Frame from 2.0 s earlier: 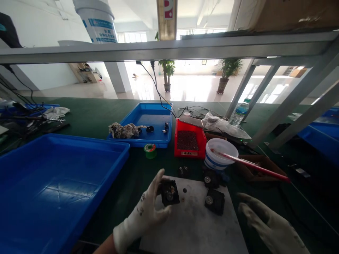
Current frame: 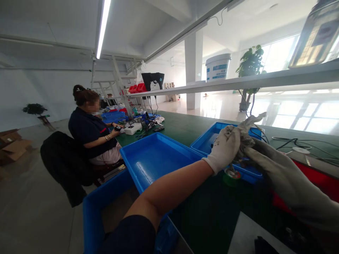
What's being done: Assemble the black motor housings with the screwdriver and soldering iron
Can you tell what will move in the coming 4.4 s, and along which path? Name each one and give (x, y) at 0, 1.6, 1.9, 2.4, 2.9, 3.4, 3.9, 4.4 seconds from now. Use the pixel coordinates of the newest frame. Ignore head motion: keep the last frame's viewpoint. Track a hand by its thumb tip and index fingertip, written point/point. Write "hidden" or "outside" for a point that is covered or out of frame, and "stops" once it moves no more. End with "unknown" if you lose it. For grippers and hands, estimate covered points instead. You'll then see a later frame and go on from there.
black motor housing: (265, 246) (265, 246) (265, 246) (259, 250) outside outside outside outside
black housing cover with metal disc: (302, 240) (302, 240) (302, 240) (302, 240) (302, 240) (302, 240) (304, 247) (296, 237)

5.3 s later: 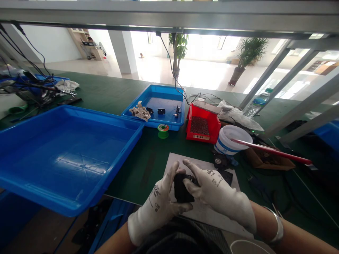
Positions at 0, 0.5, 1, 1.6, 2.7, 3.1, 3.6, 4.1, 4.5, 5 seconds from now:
black motor housing: (183, 190) (188, 201) (195, 221) (200, 214) (204, 201) (203, 208) (202, 209) (204, 210) (203, 210) (204, 204)
black housing cover with metal disc: (185, 186) (189, 196) (199, 218) (204, 210) (209, 198) (209, 206) (208, 207) (209, 209) (209, 208) (210, 202)
small blue-handled tool: (255, 184) (255, 184) (255, 184) (255, 184) (237, 201) (228, 210) (227, 212) (230, 214) (229, 214) (227, 206)
left hand: (189, 207)/(175, 160) (194, 225)/(185, 167) (183, 228)/(190, 195) (195, 219)/(201, 195) (208, 198)/(205, 186) (211, 212)/(204, 189) (209, 217)/(207, 192) (208, 217)/(208, 191) (207, 218)/(207, 193) (209, 221)/(205, 184)
right hand: (187, 179)/(184, 160) (194, 196)/(186, 172) (197, 232)/(190, 209) (205, 223)/(199, 209) unknown

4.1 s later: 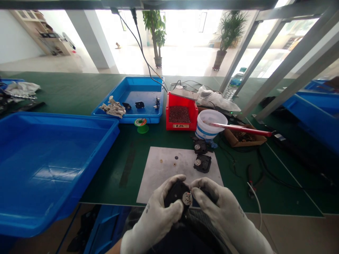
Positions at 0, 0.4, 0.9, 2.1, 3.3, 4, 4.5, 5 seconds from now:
black motor housing: (178, 198) (178, 197) (177, 192) (178, 203) (180, 203) (179, 190) stops
black housing cover with metal disc: (181, 195) (181, 195) (180, 190) (181, 201) (181, 199) (180, 187) (180, 185) (181, 190)
small blue-handled tool: (204, 195) (204, 195) (202, 188) (197, 194) (198, 184) (195, 182) (194, 185) (195, 180)
left hand: (181, 204)/(184, 179) (181, 205)/(184, 180) (180, 207)/(180, 172) (179, 220)/(186, 185) (176, 211)/(188, 173) (172, 179)/(175, 168) (180, 186)/(180, 177) (177, 199)/(181, 173)
right hand: (192, 187)/(190, 192) (192, 188)/(189, 192) (190, 199)/(191, 173) (189, 217)/(184, 178) (186, 194)/(189, 167) (184, 179)/(187, 169) (182, 184)/(185, 174) (184, 187)/(181, 169)

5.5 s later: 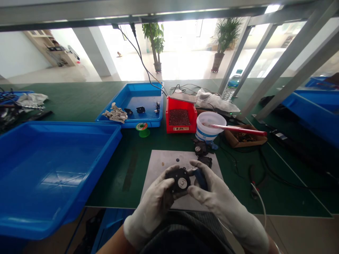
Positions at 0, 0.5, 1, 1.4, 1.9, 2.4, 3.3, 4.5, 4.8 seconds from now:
black motor housing: (178, 183) (182, 190) (184, 196) (182, 195) (181, 191) (175, 195) (176, 200) stops
black housing cover with metal disc: (180, 181) (184, 188) (186, 194) (185, 193) (183, 188) (178, 192) (179, 198) stops
small blue-handled tool: (200, 179) (200, 186) (200, 189) (198, 189) (195, 184) (199, 196) (196, 202) stops
left hand: (174, 181)/(179, 167) (183, 202)/(178, 170) (176, 212)/(178, 174) (176, 210)/(180, 176) (179, 193)/(179, 182) (181, 198)/(180, 178) (180, 207)/(183, 184) stops
right hand: (186, 182)/(189, 162) (185, 198)/(188, 168) (186, 205)/(187, 170) (184, 206)/(184, 171) (184, 192)/(183, 170) (192, 189)/(191, 191) (188, 193)/(190, 199) stops

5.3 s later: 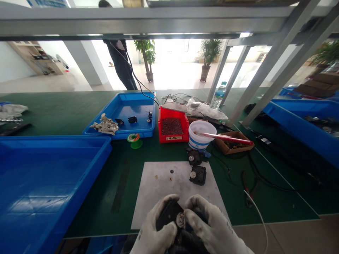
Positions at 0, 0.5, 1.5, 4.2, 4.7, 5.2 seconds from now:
black motor housing: (171, 218) (171, 212) (174, 214) hidden hidden (154, 202)
black housing cover with metal disc: (174, 216) (174, 211) (177, 213) hidden hidden (158, 200)
small blue-handled tool: (194, 218) (201, 220) (193, 218) hidden (189, 218) (168, 201)
left hand: (176, 222)/(176, 198) (176, 215)/(175, 195) (181, 220)/(178, 198) unknown
right hand: (181, 211)/(186, 216) (198, 201)/(193, 211) (193, 203)/(188, 201) unknown

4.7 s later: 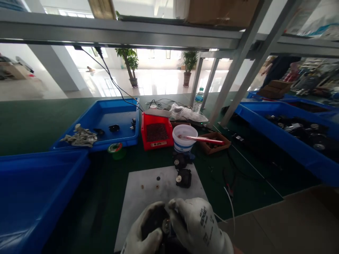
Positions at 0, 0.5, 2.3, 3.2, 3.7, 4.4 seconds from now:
black motor housing: hidden (140, 216) (143, 247) (144, 240) (141, 225) (127, 201)
black housing cover with metal disc: hidden (140, 213) (141, 245) (143, 236) (140, 207) (145, 162)
small blue-handled tool: (174, 226) (153, 212) hidden hidden hidden hidden
right hand: (173, 210)/(172, 217) (153, 199)/(151, 204) outside/(162, 245) (146, 244)/(163, 239) (151, 197)/(161, 210) (151, 166)/(156, 171)

